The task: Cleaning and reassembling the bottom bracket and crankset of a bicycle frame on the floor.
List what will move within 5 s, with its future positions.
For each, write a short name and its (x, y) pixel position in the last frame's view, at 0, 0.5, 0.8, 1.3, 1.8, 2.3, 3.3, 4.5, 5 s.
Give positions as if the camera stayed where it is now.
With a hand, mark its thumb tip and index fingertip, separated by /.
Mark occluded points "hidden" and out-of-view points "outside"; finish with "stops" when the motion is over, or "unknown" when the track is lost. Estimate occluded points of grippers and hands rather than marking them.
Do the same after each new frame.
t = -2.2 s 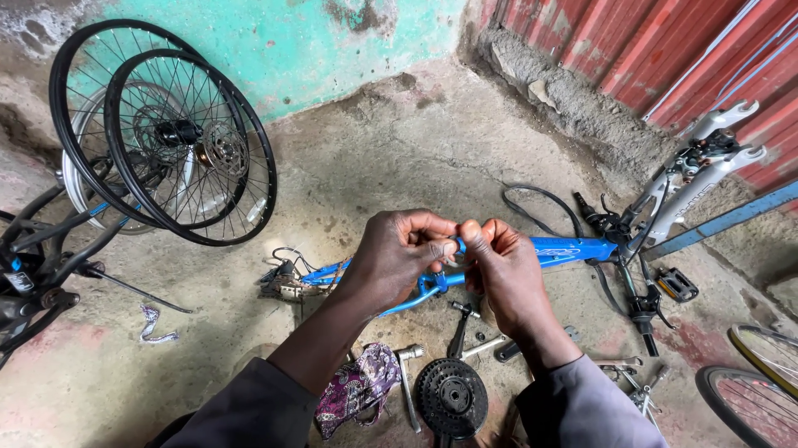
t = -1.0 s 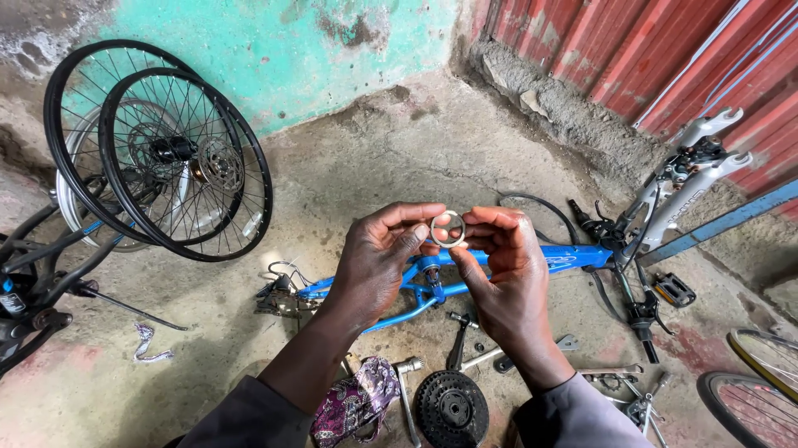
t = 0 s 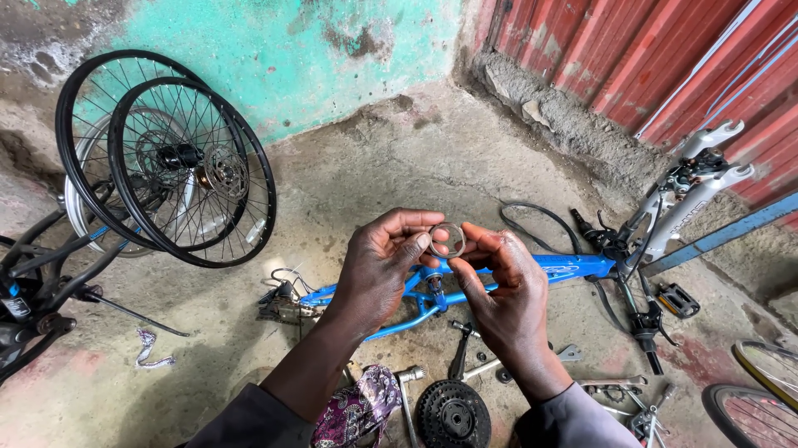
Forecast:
metal lockring: (446, 240) (448, 246) (445, 245) (444, 246) (443, 239) (452, 237) (452, 297) (450, 286) (449, 285)
blue bicycle frame: (549, 268) (549, 268) (549, 268) (549, 268) (549, 268) (549, 268) (514, 266) (516, 255) (513, 254)
left hand: (428, 234)/(441, 218) (439, 240)/(458, 228) (434, 237)/(457, 227) (437, 238)/(452, 225) (442, 239)/(436, 225) (466, 250)/(453, 225) (449, 240)/(435, 228) (455, 252)/(443, 237) (458, 254)/(446, 238)
right hand: (452, 258)/(467, 222) (439, 262)/(456, 238) (440, 260)/(453, 238) (436, 260)/(445, 242) (433, 263)/(453, 229) (441, 252)/(461, 217) (442, 299)/(459, 298) (438, 284)/(458, 283) (446, 280)/(454, 286)

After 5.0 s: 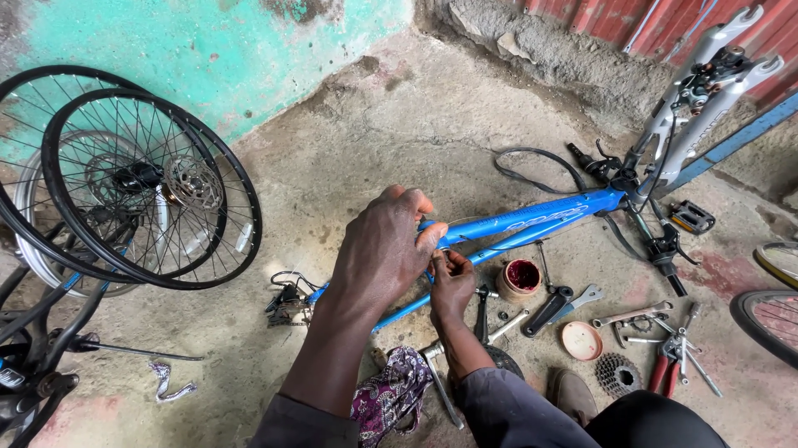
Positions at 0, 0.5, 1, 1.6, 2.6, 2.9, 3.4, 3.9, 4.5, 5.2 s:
metal lockring: (441, 255) (442, 259) (442, 261) hidden hidden hidden hidden hidden hidden (419, 265)
purple patterned rag: (390, 392) (390, 392) (390, 392) (390, 392) (390, 392) (390, 392) (390, 392) (390, 392) (390, 392) (373, 412)
blue bicycle frame: (499, 225) (495, 226) (497, 228) (494, 226) (497, 227) (497, 226) (498, 225) (499, 227) (497, 232) (473, 239)
left hand: (439, 231)/(423, 214) (440, 235)/(425, 218) (438, 235)/(425, 219) (436, 237)/(424, 221) (447, 242)/(434, 221) (447, 243)/(435, 223) (447, 244)/(436, 224) (448, 247)/(436, 228) (448, 255)/(437, 239) (413, 297)/(398, 285)
right hand: (437, 251)/(447, 255) (465, 252)/(433, 265) (437, 255)/(438, 269) (441, 255)/(439, 268) (426, 265)/(446, 260) (440, 255)/(438, 269) (435, 255)/(446, 267) (436, 254)/(439, 266) (434, 282)/(430, 301) (388, 413)/(390, 388)

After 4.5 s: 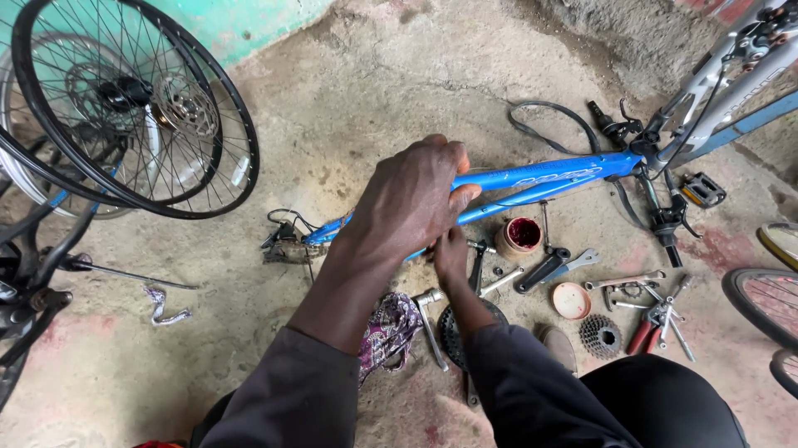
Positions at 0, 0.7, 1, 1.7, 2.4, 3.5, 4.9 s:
purple patterned rag: (389, 332) (371, 345) (334, 350) (380, 348) stops
yellow-handled screwdriver: hidden hidden hidden hidden (371, 183) (444, 146) (471, 160)
L-shaped socket wrench: (428, 321) (428, 321) (428, 321) (410, 315) (511, 193) (637, 85) (518, 118)
blue bicycle frame: (516, 178) (490, 184) (482, 186) (499, 178) stops
left hand: (467, 194)/(456, 177) (425, 235)/(410, 223) (379, 261)/(363, 244) (354, 309)/(346, 316) (398, 183)/(380, 173) (466, 137)/(464, 148) (495, 171)/(483, 179)
right hand: (441, 229)/(434, 247) (384, 348)/(388, 327) (330, 342)/(338, 332) (410, 345)/(421, 352) (499, 212)/(476, 226) (601, 127)/(565, 151) (516, 166)/(529, 182)

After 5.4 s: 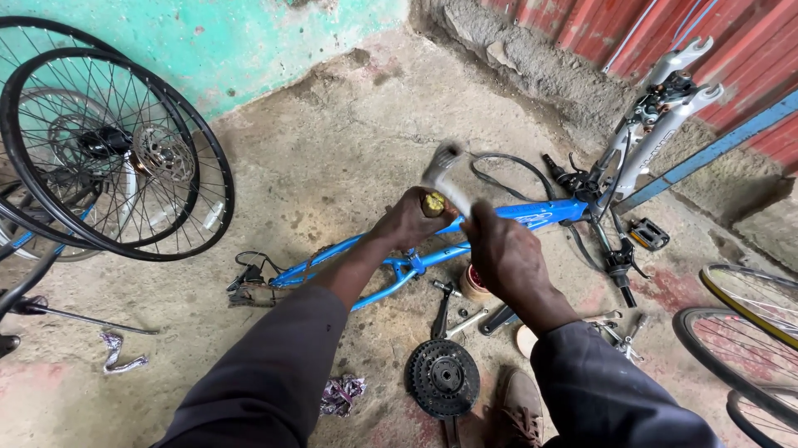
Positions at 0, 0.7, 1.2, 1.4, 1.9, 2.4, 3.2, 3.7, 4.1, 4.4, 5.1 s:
yellow-handled screwdriver: (431, 204) (443, 245) (409, 175) (405, 196) (419, 178) (493, 256) (487, 243) (482, 218) (482, 218) (485, 222) (487, 226)
L-shaped socket wrench: (446, 180) (483, 165) (536, 143) (532, 151) (497, 166) (540, 146) (542, 150) (501, 200) (502, 203) (555, 184) (573, 193)
left hand: (452, 217)/(442, 225) (456, 250)/(440, 254) (426, 187)/(413, 195) (416, 210)/(405, 214) (422, 150)/(418, 153) (493, 266)/(492, 250) (487, 253)/(487, 236) (484, 230)/(481, 215) (484, 228)/(481, 211) (483, 229)/(482, 217) (481, 237)/(483, 224)
right hand: (460, 216)/(475, 226) (484, 207)/(493, 222) (518, 193)/(519, 209) (511, 196)/(513, 211) (482, 214)/(478, 223) (519, 189)/(512, 206) (521, 188)/(512, 206) (513, 235)/(500, 251) (511, 236)/(511, 249) (524, 232)/(521, 239) (541, 229)/(532, 241)

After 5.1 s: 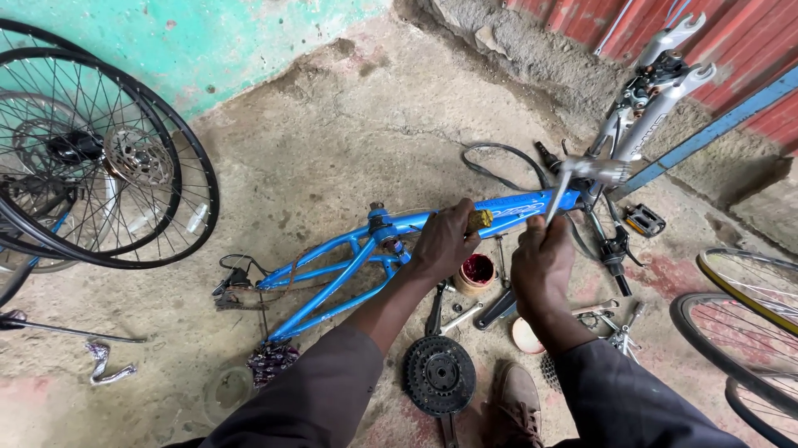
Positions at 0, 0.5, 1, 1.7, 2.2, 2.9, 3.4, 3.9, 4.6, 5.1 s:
purple patterned rag: (335, 409) (335, 409) (335, 409) (335, 409) (335, 409) (335, 409) (335, 409) (335, 409) (270, 389) (336, 360)
yellow-handled screwdriver: (475, 220) (477, 226) (471, 213) (461, 243) (383, 406) stops
L-shaped socket wrench: (562, 187) (521, 192) (640, 157) (511, 193) (418, 363) (364, 368) stops
blue bicycle frame: (424, 221) (424, 221) (424, 221) (424, 221) (424, 221) (448, 227) (436, 228) (424, 237) (392, 238) (433, 255)
left hand: (470, 231)/(472, 217) (475, 236)/(474, 223) (473, 227)/(469, 211) (462, 258)/(456, 243) (380, 329)/(361, 328) (342, 257)/(318, 242) (348, 247)/(327, 232) (337, 246)/(316, 234) (317, 263)/(294, 247) (345, 265)/(366, 292)
right hand: (531, 222)/(522, 234) (512, 224)/(497, 239) (581, 199)/(567, 202) (498, 233)/(491, 241) (417, 380)/(417, 373) (409, 257)/(408, 262) (406, 266)/(404, 274) (431, 317)/(426, 321) (306, 418)/(313, 423) (406, 200)/(383, 225)

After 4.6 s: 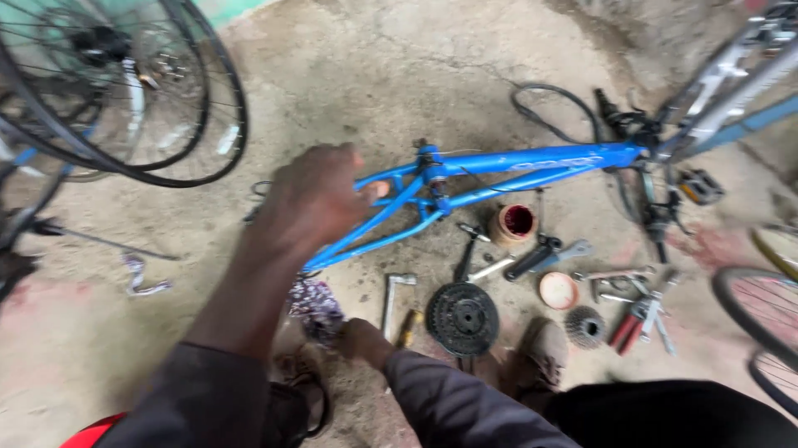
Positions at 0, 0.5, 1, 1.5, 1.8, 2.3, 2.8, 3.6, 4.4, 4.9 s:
purple patterned rag: (318, 311) (444, 303) (501, 287) (448, 219) (378, 240) (331, 301) stops
black crankset with chainrings: (463, 319) (463, 319) (463, 319) (463, 319) (463, 319) (468, 318) (467, 351) stops
blue bicycle frame: (496, 163) (598, 179) (598, 179) (598, 179) (598, 179) (597, 155) (569, 143) (546, 147) (607, 131) (598, 99)
left hand: (378, 190)/(351, 171) (414, 194)/(422, 227) (457, 194)/(442, 185) (407, 160)/(408, 168) (376, 219)/(361, 205) (388, 222)/(360, 204) (395, 215)/(375, 202) (414, 212)/(390, 195) (421, 216)/(394, 218) (416, 225)/(396, 211)
right hand: (340, 341)/(345, 346) (498, 123)/(465, 152) (447, 221)/(447, 230) (422, 227)/(435, 235) (477, 261)/(488, 269) (467, 314)/(493, 330) (473, 352)/(493, 353) (447, 186)/(435, 205) (447, 187)/(433, 198) (486, 268)/(495, 273)

